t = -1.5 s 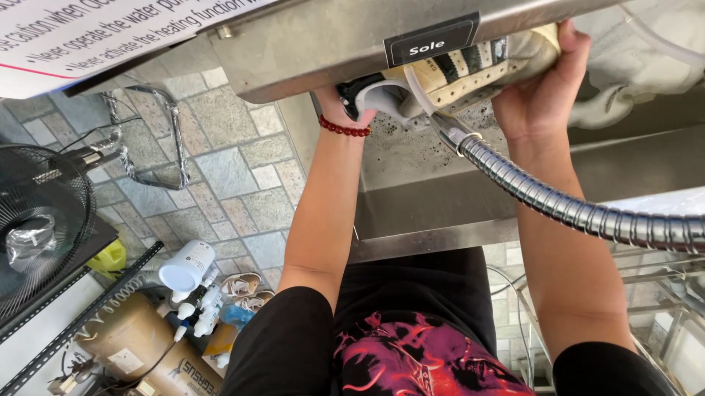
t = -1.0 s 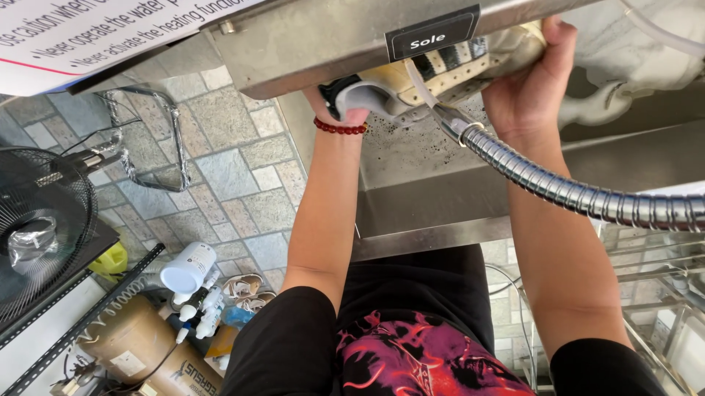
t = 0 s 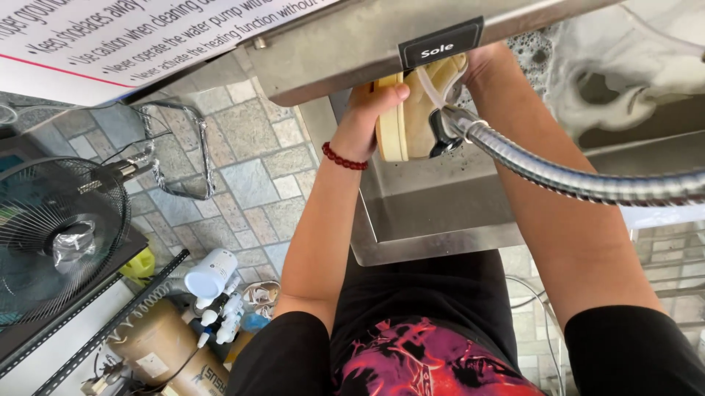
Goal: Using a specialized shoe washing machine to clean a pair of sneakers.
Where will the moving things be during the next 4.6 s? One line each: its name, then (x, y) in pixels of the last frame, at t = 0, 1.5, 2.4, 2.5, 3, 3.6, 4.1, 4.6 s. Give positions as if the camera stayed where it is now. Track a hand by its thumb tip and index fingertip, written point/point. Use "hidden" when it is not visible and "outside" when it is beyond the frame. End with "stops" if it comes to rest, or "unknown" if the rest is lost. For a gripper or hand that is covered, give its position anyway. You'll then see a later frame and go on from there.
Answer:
beige sneaker with black stripes: (419, 110) (444, 102) (439, 139) (440, 140) (433, 139) (420, 107) (419, 126) (426, 129)
left hand: (402, 90)/(408, 60) (445, 128)/(420, 53) (447, 176)/(407, 89) (446, 158)/(410, 82) (441, 169)/(407, 87) (389, 65)/(390, 62) (373, 77)/(380, 69) (377, 75)/(382, 69)
right hand: outside (443, 50)/(430, 52) (445, 57)/(433, 54) (444, 60)/(432, 57) (447, 68)/(431, 64) (428, 53)/(415, 42) (421, 66)/(410, 55) (420, 75)/(414, 67)

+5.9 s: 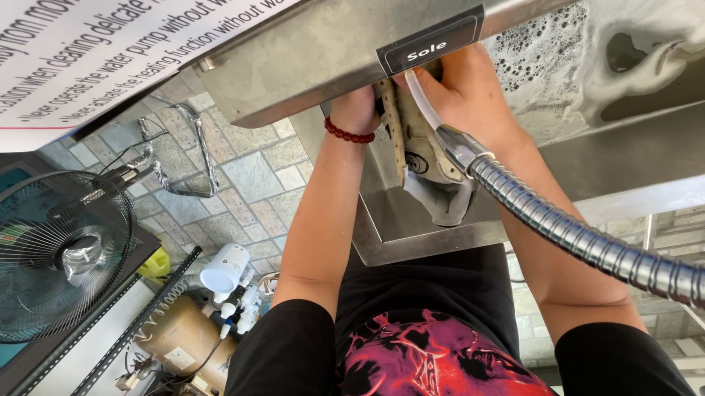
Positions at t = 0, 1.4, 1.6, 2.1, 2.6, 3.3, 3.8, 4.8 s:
beige sneaker with black stripes: (424, 148) (448, 107) (455, 100) (457, 82) (444, 82) (396, 88) (440, 119) (523, 136)
left hand: (371, 59)/(392, 63) (338, 65)/(354, 58) (350, 60)/(357, 53) (351, 60)/(353, 55) (337, 67)/(327, 54) (285, 50)/(309, 35) (436, 74)/(364, 6) (466, 137)/(471, 109)
right hand: (404, 66)/(405, 58) (480, 162)/(480, 100) (494, 140)/(497, 80) (500, 108)/(496, 46) (482, 112)/(472, 56) (415, 123)/(417, 78) (484, 178)/(533, 117) (577, 204)/(562, 133)

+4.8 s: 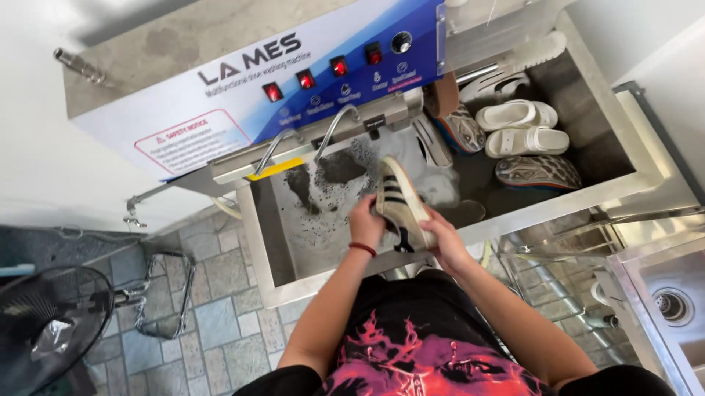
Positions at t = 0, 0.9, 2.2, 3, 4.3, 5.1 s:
beige sneaker with black stripes: (401, 205) (436, 164) (439, 152) (436, 141) (427, 154) (425, 155)
flexible chrome water hose: (336, 121) (336, 121) (391, 83) (365, 105) stops
left hand: (381, 210)/(380, 196) (434, 176)/(436, 175) (347, 76)/(366, 88) (394, 160)/(394, 160) (397, 162)/(408, 153) (405, 154)/(415, 143)
right hand: (424, 223)/(417, 206) (451, 171)/(448, 166) (452, 150)/(445, 148) (447, 131)/(440, 137) (426, 132)/(434, 123) (422, 135)/(431, 125)

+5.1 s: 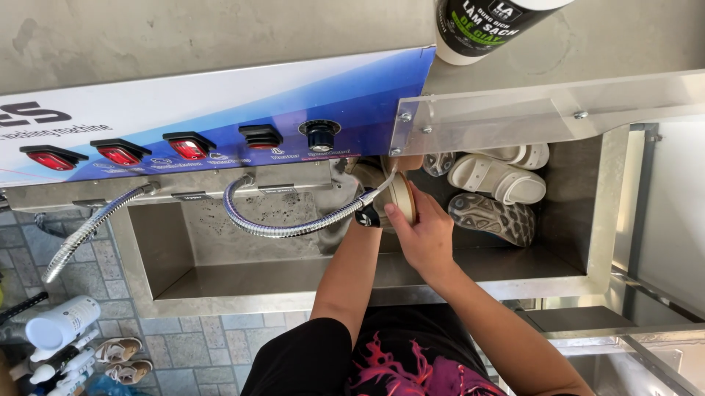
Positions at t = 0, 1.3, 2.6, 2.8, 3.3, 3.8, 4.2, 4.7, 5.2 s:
beige sneaker with black stripes: (391, 196) (380, 196) (389, 201) (397, 198) (404, 198) (404, 196) (407, 198) (410, 199) (404, 203)
left hand: (372, 161)/(390, 150) (367, 151)/(384, 142) (360, 154)/(370, 157) (361, 152)/(382, 147) (378, 151)/(391, 153) (387, 151)/(399, 148) (403, 154)/(410, 155) (405, 160)/(413, 158) (383, 161)/(400, 165)
right hand: (388, 204)/(408, 181) (399, 218)/(382, 174) (422, 229)/(401, 210) (430, 219)/(409, 196) (416, 222)/(406, 187) (411, 224)/(399, 184) (412, 222)/(397, 184) (413, 224)/(400, 184) (415, 232)/(400, 191)

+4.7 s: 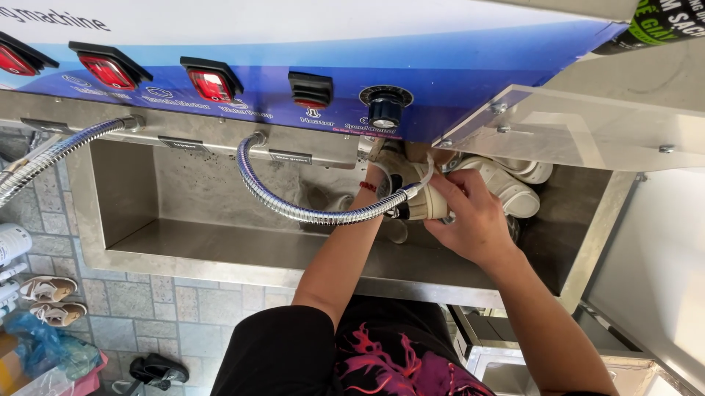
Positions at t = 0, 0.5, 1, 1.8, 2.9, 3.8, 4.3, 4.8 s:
beige sneaker with black stripes: (412, 189) (410, 193) (407, 202) (415, 188) (409, 188) (412, 190) (425, 187) (428, 195)
left hand: (406, 147)/(413, 147) (387, 144)/(403, 151) (389, 142)/(406, 145) (384, 130)/(407, 143) (382, 136)/(405, 138) (383, 137)/(402, 139) (394, 139)/(409, 135) (400, 142)/(417, 136)
right hand: (431, 219)/(430, 174) (432, 227)/(431, 181) (429, 254)/(430, 218) (439, 177)/(429, 175) (433, 177)/(431, 172) (432, 183)/(432, 177) (455, 182)/(447, 182) (450, 200)/(448, 189)

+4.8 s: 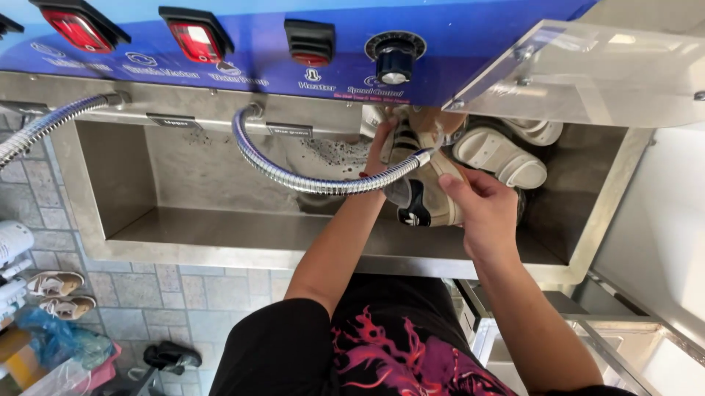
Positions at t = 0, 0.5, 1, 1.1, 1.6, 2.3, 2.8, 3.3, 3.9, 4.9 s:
beige sneaker with black stripes: (425, 176) (426, 174) (424, 179) (421, 180) (402, 195) (415, 158) (404, 152) (399, 148) (406, 143) (419, 145)
left hand: (394, 122)/(412, 116) (411, 139)/(403, 114) (393, 119)/(404, 103) (393, 120)/(404, 103) (375, 138)/(386, 107) (425, 177)/(423, 165) (421, 160)/(417, 134) (424, 152)/(415, 122) (433, 151)/(424, 125) (442, 160)/(429, 118)
right hand: (448, 179)/(446, 168) (451, 172)/(447, 164) (449, 182)/(449, 170) (448, 187)/(448, 175) (421, 235)/(424, 184) (440, 166)/(433, 139) (414, 80)/(397, 71) (411, 97)/(392, 91) (410, 104)/(391, 102) (422, 104)/(400, 102)

